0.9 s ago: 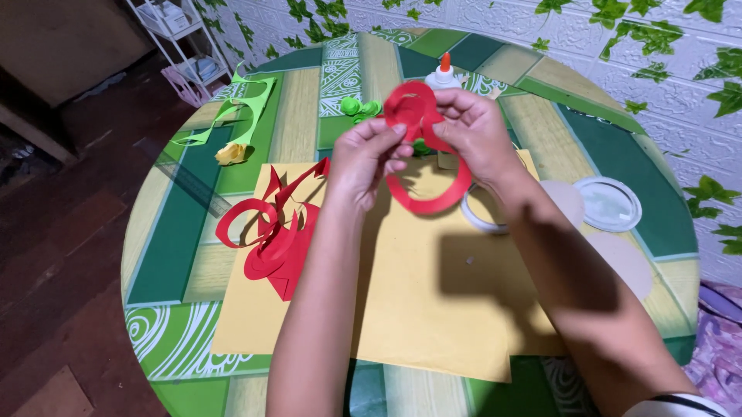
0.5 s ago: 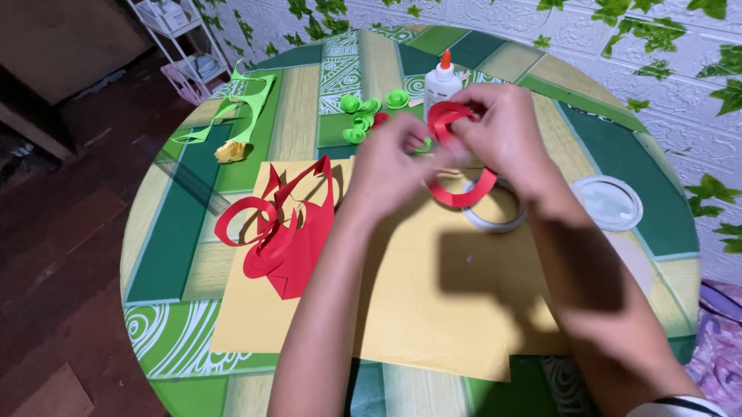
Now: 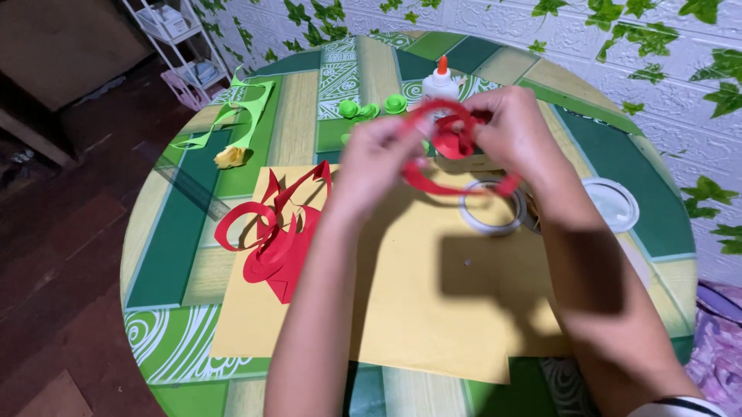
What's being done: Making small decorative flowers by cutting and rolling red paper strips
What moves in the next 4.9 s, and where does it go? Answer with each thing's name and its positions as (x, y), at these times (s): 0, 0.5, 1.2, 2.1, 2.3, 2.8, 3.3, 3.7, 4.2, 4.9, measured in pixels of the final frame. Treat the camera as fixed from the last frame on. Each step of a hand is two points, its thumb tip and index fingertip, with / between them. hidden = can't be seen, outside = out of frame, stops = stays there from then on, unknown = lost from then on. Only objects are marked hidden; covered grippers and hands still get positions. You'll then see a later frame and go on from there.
red paper spiral: (454, 141) (441, 149) (452, 164) (404, 127) (392, 121) (426, 181) (444, 216) (438, 213) (431, 216) (445, 217)
white tape roll: (492, 206) (492, 206) (492, 206) (492, 206) (492, 206) (492, 206) (492, 206) (492, 206) (528, 218) (545, 212)
yellow pencil: hidden hidden hidden hidden hidden hidden hidden hidden (534, 177) (554, 181)
left hand: (431, 127)/(427, 145) (282, 94)/(331, 101) (417, 157)/(419, 151) (395, 130)/(394, 133) (385, 126)/(383, 132) (407, 183)/(406, 183) (418, 221)/(410, 206) (412, 191)/(414, 185) (404, 194)/(399, 186) (412, 197)/(415, 185)
right hand: (464, 130)/(448, 122) (445, 152)/(436, 134) (451, 147)/(444, 135) (455, 187)/(432, 139) (430, 171)/(414, 150) (449, 171)/(443, 148) (441, 200)/(422, 175) (433, 189)/(417, 165) (483, 201)/(473, 192) (452, 206)/(448, 175)

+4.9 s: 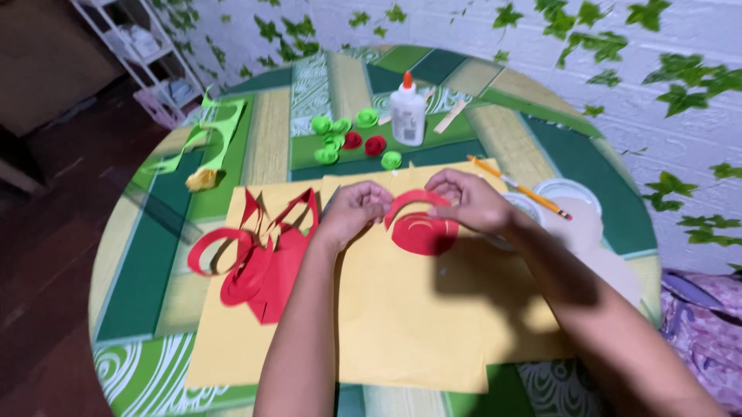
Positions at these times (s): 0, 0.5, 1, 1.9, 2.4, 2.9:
left hand: (389, 209)/(391, 197) (402, 216)/(412, 202) (402, 198)/(402, 190) (400, 191)/(409, 182) (406, 191)/(408, 183) (409, 189)/(416, 180)
right hand: (428, 216)/(423, 186) (421, 205)/(418, 194) (429, 201)/(416, 195) (428, 192)/(415, 186) (411, 205)/(411, 188) (420, 190)/(417, 184)

